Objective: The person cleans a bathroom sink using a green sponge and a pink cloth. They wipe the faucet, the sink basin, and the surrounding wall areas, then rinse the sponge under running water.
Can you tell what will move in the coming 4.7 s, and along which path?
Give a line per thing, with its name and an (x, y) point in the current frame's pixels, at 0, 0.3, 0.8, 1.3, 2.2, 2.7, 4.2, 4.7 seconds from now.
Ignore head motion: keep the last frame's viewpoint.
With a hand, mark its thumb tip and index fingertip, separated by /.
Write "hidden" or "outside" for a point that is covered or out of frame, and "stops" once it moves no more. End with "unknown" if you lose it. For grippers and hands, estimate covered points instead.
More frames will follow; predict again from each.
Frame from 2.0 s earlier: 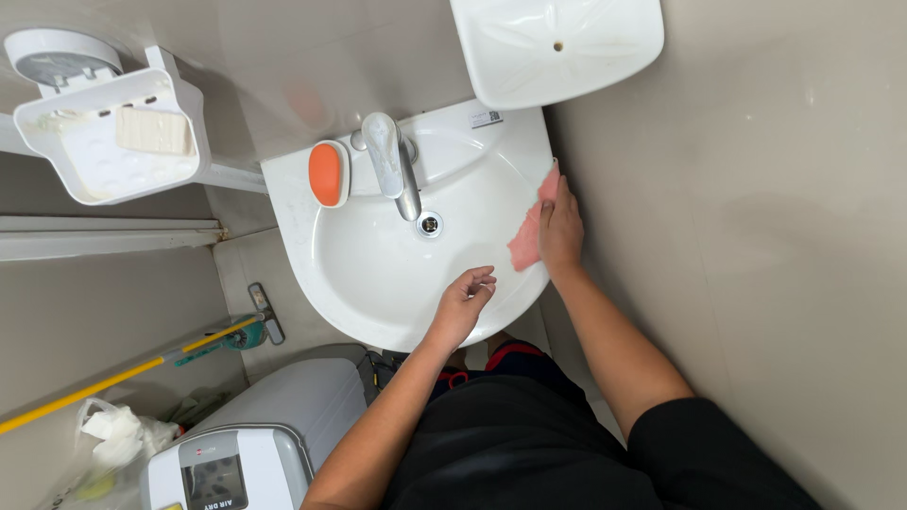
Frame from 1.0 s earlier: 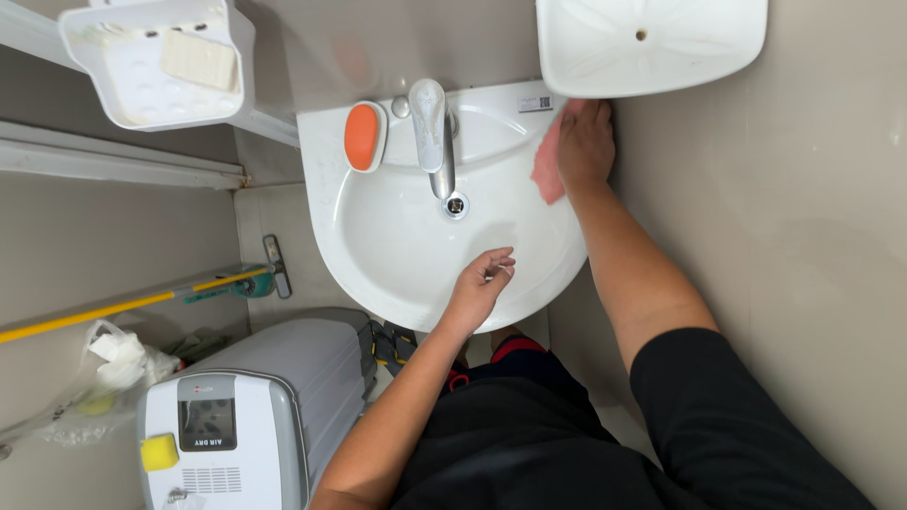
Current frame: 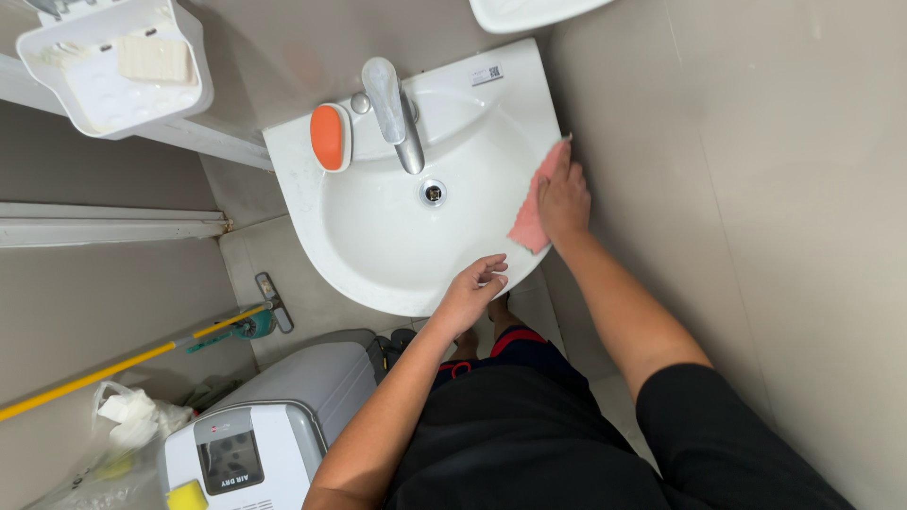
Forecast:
pink cloth: (536, 203) (534, 199) (540, 181) (541, 176) (532, 117) (540, 150) (538, 118) (514, 116)
left hand: (505, 279)/(505, 258) (504, 281)/(505, 261) (503, 280)/(504, 260) (502, 257)/(501, 237) (505, 228)/(503, 209) (504, 227)/(503, 209) (500, 215)/(498, 199) (496, 221)/(494, 206)
right hand: (540, 181)/(570, 144) (537, 184)/(563, 146) (534, 199)/(556, 163) (537, 195)/(555, 159) (525, 137)/(540, 94) (535, 161)/(551, 121) (531, 129)/(552, 88) (520, 78)/(530, 44)

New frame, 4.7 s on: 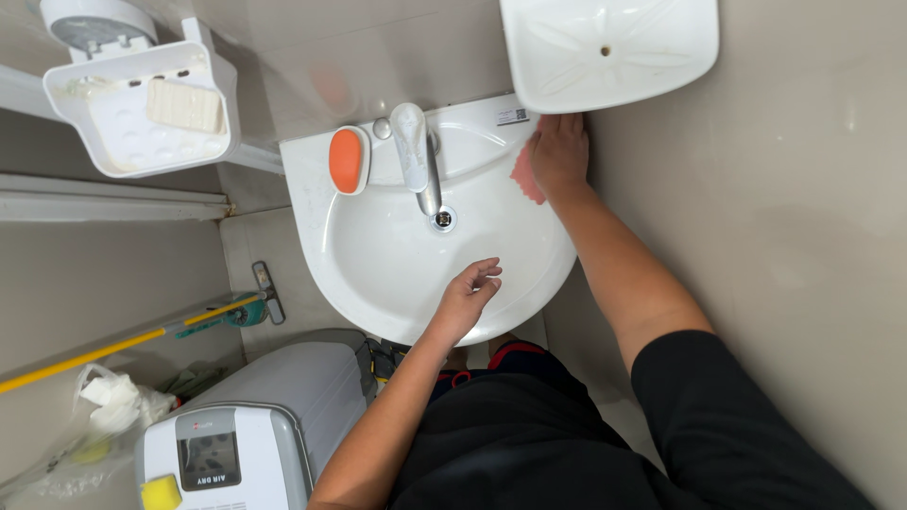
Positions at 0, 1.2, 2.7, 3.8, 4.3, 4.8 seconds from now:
pink cloth: (527, 169) (544, 269) (498, 331) (512, 309) (472, 340) (475, 347)
left hand: (498, 281)/(498, 262) (491, 357)/(495, 333) (457, 393)/(461, 366) (428, 401)/(433, 374) (425, 386)/(425, 360) (433, 390)/(428, 366)
right hand: (538, 134)/(552, 102) (536, 274)/(560, 244) (482, 367)/(483, 339) (492, 349)/(494, 315) (463, 371)/(444, 344) (499, 362)/(467, 359)

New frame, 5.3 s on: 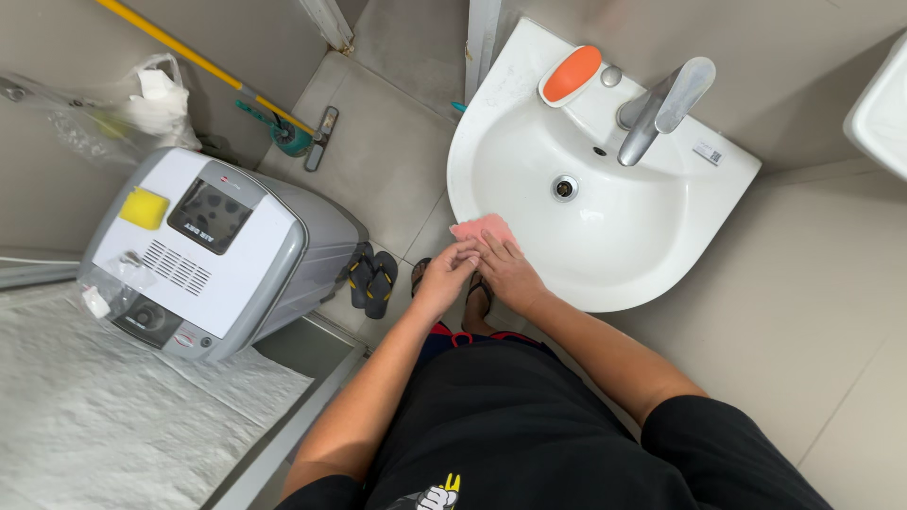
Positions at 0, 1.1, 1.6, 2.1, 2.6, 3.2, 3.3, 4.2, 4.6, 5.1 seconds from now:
pink cloth: (483, 232) (482, 233) (466, 220) (478, 231) (468, 215) (472, 194) (469, 194) (461, 144) (459, 117) (458, 112)
left hand: (474, 259)/(478, 245) (475, 255)/(477, 239) (468, 258)/(467, 245) (473, 261)/(465, 242) (459, 246)/(459, 232) (454, 214)/(456, 207) (452, 213)/(458, 203) (451, 169)/(452, 159) (448, 134)/(451, 131) (440, 126)/(448, 126)
right hand: (487, 274)/(475, 254) (491, 271)/(477, 251) (474, 259)/(456, 229) (484, 272)/(469, 243) (478, 267)/(458, 228) (477, 246)/(461, 208) (473, 243)/(464, 203) (458, 192)/(458, 158) (447, 157)/(452, 125) (443, 157)/(449, 124)

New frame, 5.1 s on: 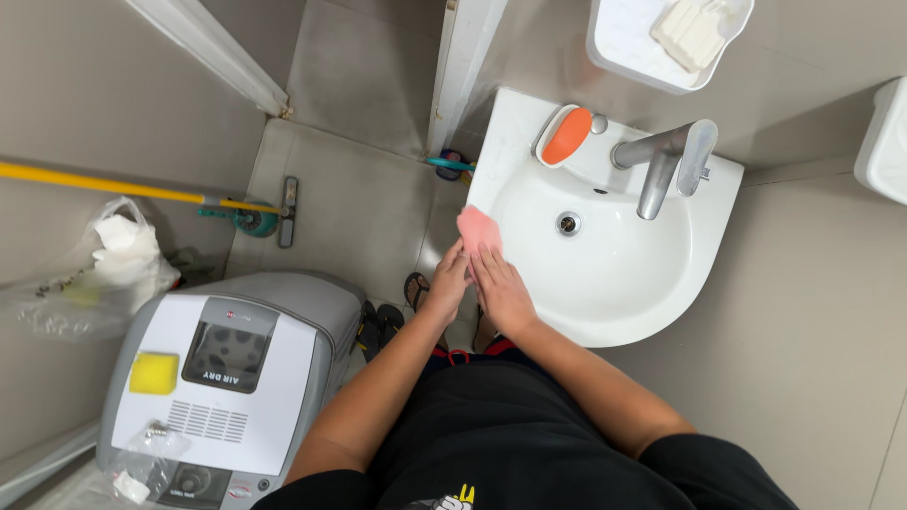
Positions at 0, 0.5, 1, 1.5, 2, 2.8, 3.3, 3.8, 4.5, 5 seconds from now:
pink cloth: (478, 234) (475, 208) (489, 217) (481, 162) (477, 149) (479, 132) (480, 139) (481, 138) (493, 137) (499, 135)
orange and white scrub brush: (565, 136) (565, 136) (565, 136) (565, 136) (565, 136) (565, 136) (547, 147) (548, 150) (642, 230) (669, 169)
left hand: (463, 252)/(464, 240) (464, 226)/(466, 212) (477, 233)/(479, 222) (467, 177)/(468, 171) (459, 160)/(469, 155) (463, 146)/(468, 141) (468, 143)/(475, 129) (469, 147)/(474, 125) (482, 147)/(483, 128) (487, 149)/(486, 126)
right hand: (476, 285)/(475, 252) (472, 254)/(469, 223) (495, 271)/(487, 239) (472, 210)/(473, 175) (457, 199)/(468, 162) (457, 173)/(467, 137) (531, 97)/(566, 93) (542, 93)/(561, 101) (642, 195)/(669, 205) (666, 142)/(700, 146)

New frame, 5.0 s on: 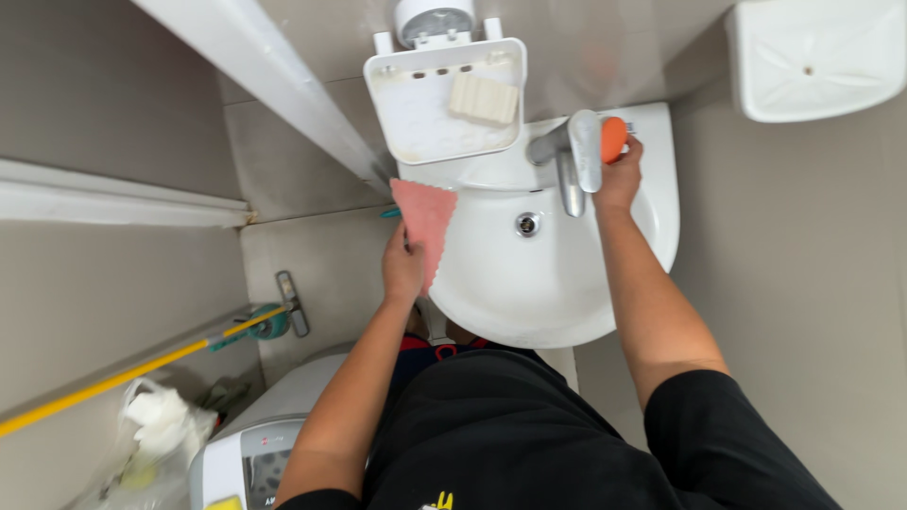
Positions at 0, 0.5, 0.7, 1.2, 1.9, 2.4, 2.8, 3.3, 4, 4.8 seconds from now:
pink cloth: (424, 221) (421, 207) (404, 206) (389, 189) (396, 212) (383, 179) (395, 159) (392, 190) (403, 203) (382, 198)
orange and white scrub brush: (612, 139) (577, 126) stops
left hand: (419, 242)/(409, 217) (418, 231)/(393, 205) (403, 222)/(388, 196) (387, 234)/(383, 202) (363, 225)/(368, 203) (368, 212)/(368, 189) (366, 204)/(367, 184) (373, 212)/(371, 196) (368, 211)/(375, 197) (362, 202)/(367, 185)
right hand: (584, 150)/(620, 136) (615, 179)/(627, 172) (554, 232)/(552, 230) (355, 237)/(373, 205) (370, 238)/(384, 209) (375, 204)/(395, 169) (392, 176)/(421, 150) (372, 229)/(377, 194) (371, 220)/(374, 188) (358, 228)/(367, 196)

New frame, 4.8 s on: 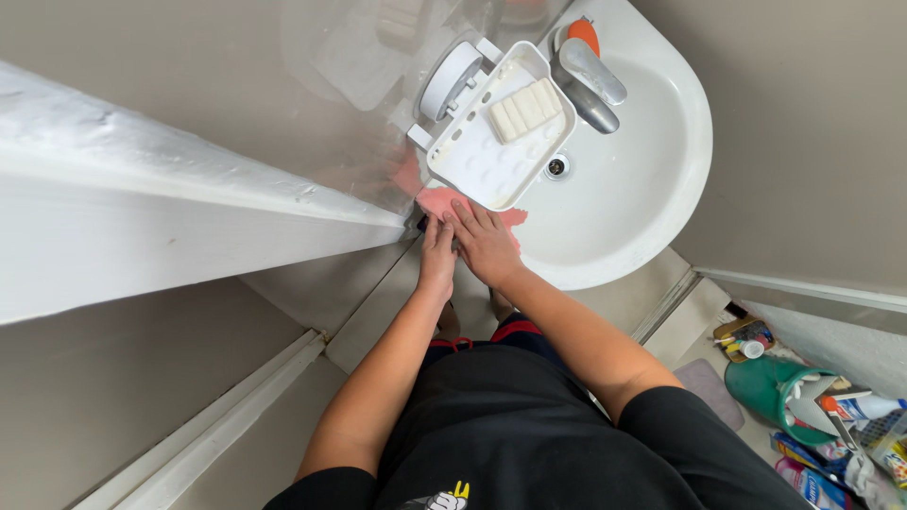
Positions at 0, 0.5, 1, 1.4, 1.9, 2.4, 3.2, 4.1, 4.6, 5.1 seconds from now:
pink cloth: (461, 211) (470, 220) (428, 208) (465, 231) (476, 256) (507, 282) (475, 269) (468, 285) (481, 309) (444, 283)
left hand: (447, 226)/(437, 213) (451, 231)/(446, 216) (425, 223)/(420, 214) (447, 236)/(445, 222) (452, 256)/(450, 243) (469, 280)/(469, 270) (435, 254)/(431, 240) (435, 273)/(437, 261) (455, 298)/(454, 287) (424, 267)/(426, 262)
right hand: (461, 249)/(450, 216) (474, 255)/(463, 225) (455, 241)/(440, 214) (482, 265)/(464, 237) (483, 287)/(465, 260) (498, 309)/(481, 280) (462, 313)/(451, 295) (475, 317)/(471, 304) (485, 339)/(477, 326) (497, 341)/(487, 331)

